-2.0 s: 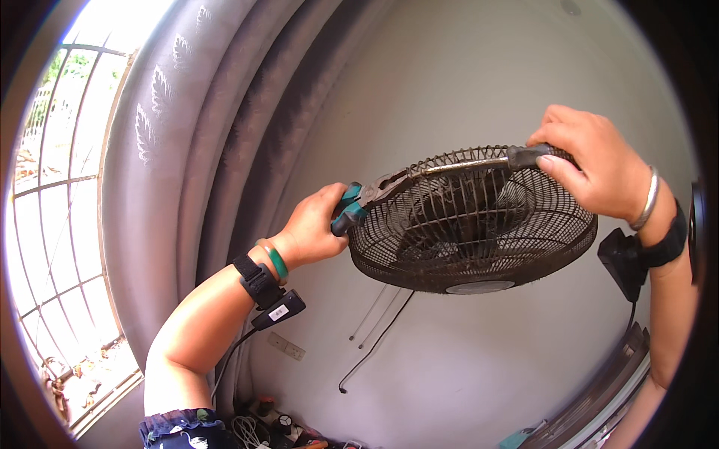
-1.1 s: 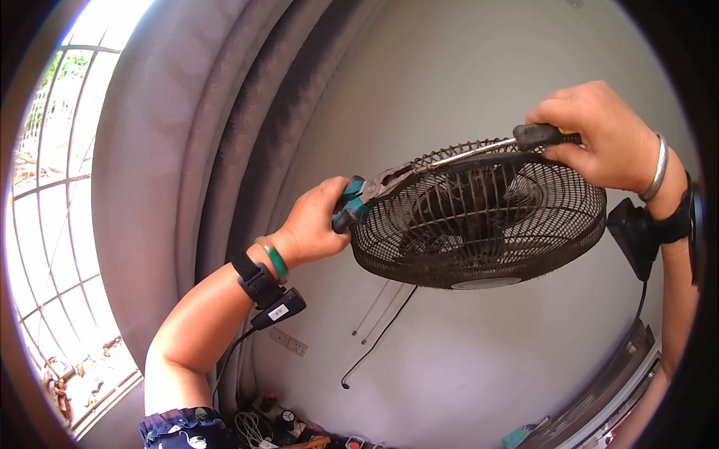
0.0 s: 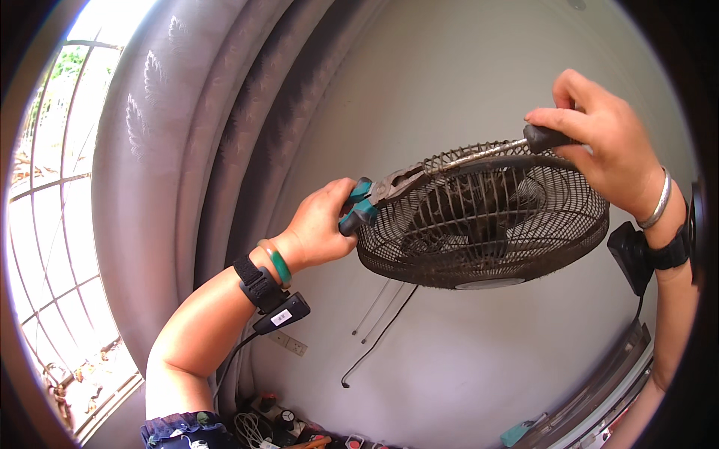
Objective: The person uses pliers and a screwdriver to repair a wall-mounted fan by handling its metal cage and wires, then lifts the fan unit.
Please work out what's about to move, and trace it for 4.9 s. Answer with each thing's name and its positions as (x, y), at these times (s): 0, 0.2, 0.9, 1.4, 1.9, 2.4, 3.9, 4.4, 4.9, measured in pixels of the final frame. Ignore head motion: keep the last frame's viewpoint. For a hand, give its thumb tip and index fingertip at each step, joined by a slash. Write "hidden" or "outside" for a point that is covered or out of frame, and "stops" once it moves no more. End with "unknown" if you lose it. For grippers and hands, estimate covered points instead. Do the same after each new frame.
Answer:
black and yellow screwdriver: (526, 141) (533, 142) (527, 146) (519, 129) (522, 143) (520, 130) (524, 139) (515, 137) (513, 135)
right hand: (568, 148)/(546, 124) (565, 137)/(539, 114) (565, 155)/(554, 134) (561, 134)/(544, 108) (555, 155)/(552, 135) (562, 138)/(543, 110) (549, 136)/(545, 137) (541, 132)/(538, 137) (541, 132)/(538, 135)

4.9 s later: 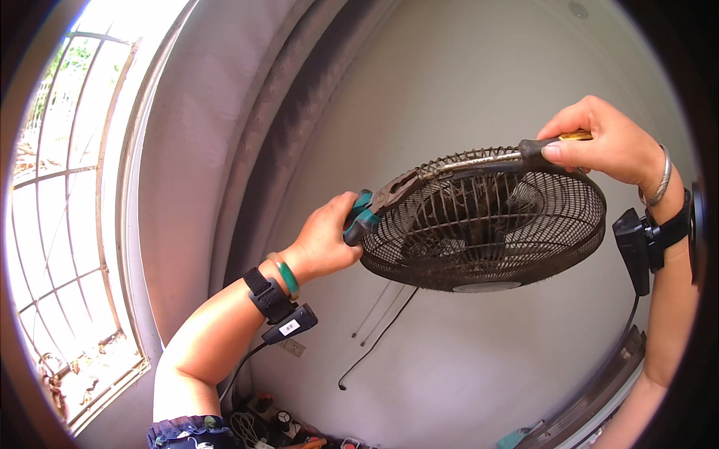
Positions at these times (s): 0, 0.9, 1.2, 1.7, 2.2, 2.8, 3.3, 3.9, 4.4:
right hand: (549, 153)/(545, 154) (548, 156)/(551, 170) (551, 174)/(539, 155) (561, 133)/(547, 124) (554, 170)/(548, 151) (556, 143)/(538, 124) (556, 150)/(549, 125) (560, 183)/(555, 158) (561, 143)/(550, 128)

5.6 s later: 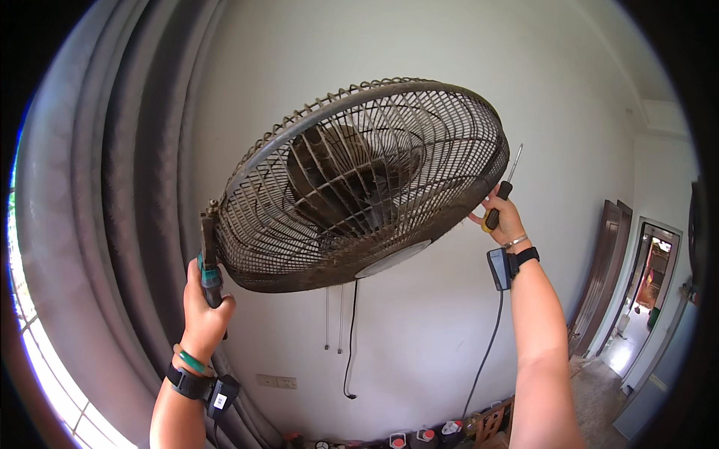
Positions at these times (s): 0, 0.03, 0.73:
left hand: (226, 297)/(214, 262) (228, 297)/(214, 261) (248, 275)/(214, 248)

